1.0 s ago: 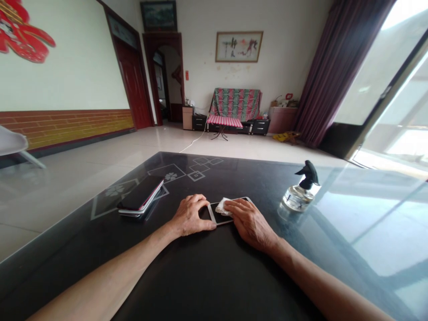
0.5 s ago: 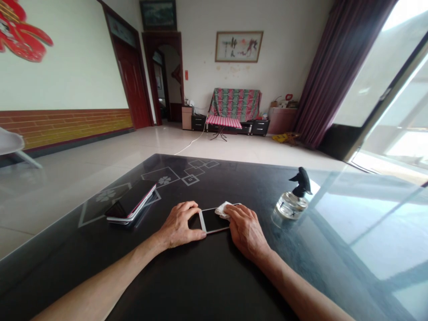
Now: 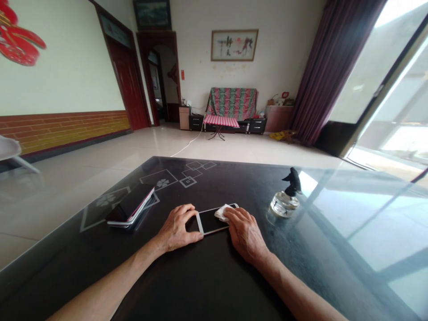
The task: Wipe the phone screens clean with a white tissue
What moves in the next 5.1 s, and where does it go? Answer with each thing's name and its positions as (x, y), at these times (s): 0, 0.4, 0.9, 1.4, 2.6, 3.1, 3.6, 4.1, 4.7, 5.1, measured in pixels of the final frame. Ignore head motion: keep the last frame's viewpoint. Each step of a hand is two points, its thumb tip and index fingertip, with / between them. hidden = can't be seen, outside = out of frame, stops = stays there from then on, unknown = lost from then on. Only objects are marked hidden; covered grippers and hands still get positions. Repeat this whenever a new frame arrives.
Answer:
white tissue: (223, 213) (222, 212) (221, 212) (220, 212) (203, 221) (229, 209) (230, 209) (198, 218) (232, 210) (230, 211)
white smartphone with black screen: (218, 220) (217, 220) (218, 221) (218, 220) (229, 222) (219, 224) (219, 224) (227, 221) (219, 224) (219, 224)
right hand: (233, 223)/(223, 214) (232, 223)/(222, 214) (230, 222)/(220, 213) (230, 222)/(221, 213) (209, 231)/(201, 224) (235, 217)/(230, 214) (235, 217)/(230, 213) (205, 227)/(197, 221) (237, 218)/(232, 215) (235, 219)/(230, 216)

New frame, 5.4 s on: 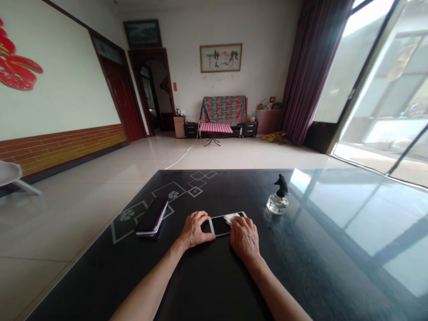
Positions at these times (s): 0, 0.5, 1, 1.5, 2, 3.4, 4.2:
white tissue: (231, 218) (217, 226) (245, 220) (221, 226) (225, 221) (213, 218) (233, 213)
right hand: (235, 226)/(230, 223) (221, 236)/(216, 231) (250, 229)/(245, 223) (225, 237)/(220, 232) (229, 228)/(224, 224) (217, 227)/(213, 223) (237, 219)/(232, 214)

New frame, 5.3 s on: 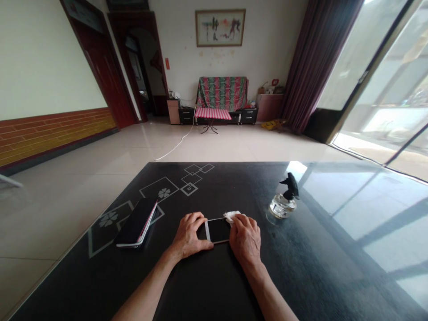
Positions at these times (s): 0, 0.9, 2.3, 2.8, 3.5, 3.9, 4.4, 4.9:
white tissue: (231, 217) (237, 216) (237, 234) (233, 218) (226, 233) (220, 219) (217, 235) (210, 221)
right hand: (236, 224)/(231, 218) (242, 221)/(238, 218) (247, 246)/(237, 233) (240, 224)/(234, 218) (237, 246)/(224, 235) (227, 225)/(221, 223) (226, 246)/(214, 238) (217, 228)/(208, 225)

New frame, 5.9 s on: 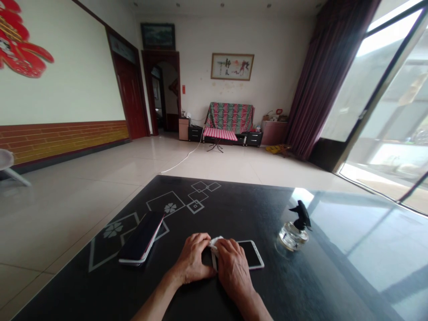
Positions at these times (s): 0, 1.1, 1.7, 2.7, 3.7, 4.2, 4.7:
white tissue: (215, 244) (229, 240) (227, 261) (239, 249) (246, 250) (252, 266) (248, 251)
right hand: (221, 254)/(212, 249) (237, 249)/(228, 243) (236, 280)/(224, 263) (247, 261)/(237, 250) (254, 259)/(246, 251) (262, 276)/(252, 266) (255, 260)/(246, 252)

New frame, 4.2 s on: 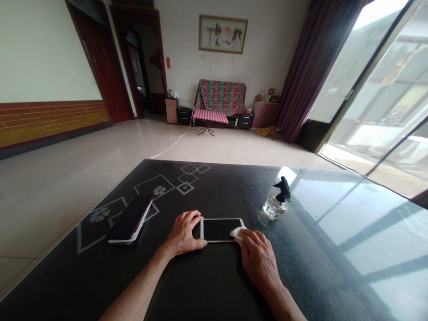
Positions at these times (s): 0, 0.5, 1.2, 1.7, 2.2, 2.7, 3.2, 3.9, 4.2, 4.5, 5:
white tissue: (237, 235) (234, 223) (223, 235) (216, 232) (216, 233) (218, 228) (205, 233) (218, 232) (235, 226) (233, 224) (235, 221)
left hand: (203, 242)/(205, 219) (203, 243)/(206, 219) (201, 244)/(205, 220) (201, 244)/(205, 220) (199, 242)/(205, 220) (193, 238)/(205, 221) (194, 237)/(205, 222) (204, 242)/(205, 219) stops
right hand: (245, 241)/(237, 234) (240, 229)/(233, 224) (232, 245)/(221, 236) (223, 242)/(213, 237) (224, 242)/(213, 236) (225, 233)/(216, 230) (211, 239)/(202, 236) (224, 240)/(216, 234) (239, 233)/(231, 227) (239, 232)/(231, 225) (239, 225)/(234, 223)

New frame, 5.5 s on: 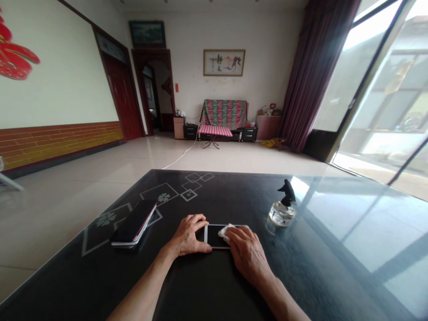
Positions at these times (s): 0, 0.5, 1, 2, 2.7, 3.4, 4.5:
white tissue: (226, 233) (234, 230) (225, 233) (220, 233) (231, 227) (222, 228) (221, 223)
right hand: (231, 239)/(222, 233) (240, 236)/(232, 233) (232, 244)/(221, 236) (228, 246)/(217, 236) (238, 236)/(232, 227) (227, 235)/(221, 228) (227, 230)/(221, 224)

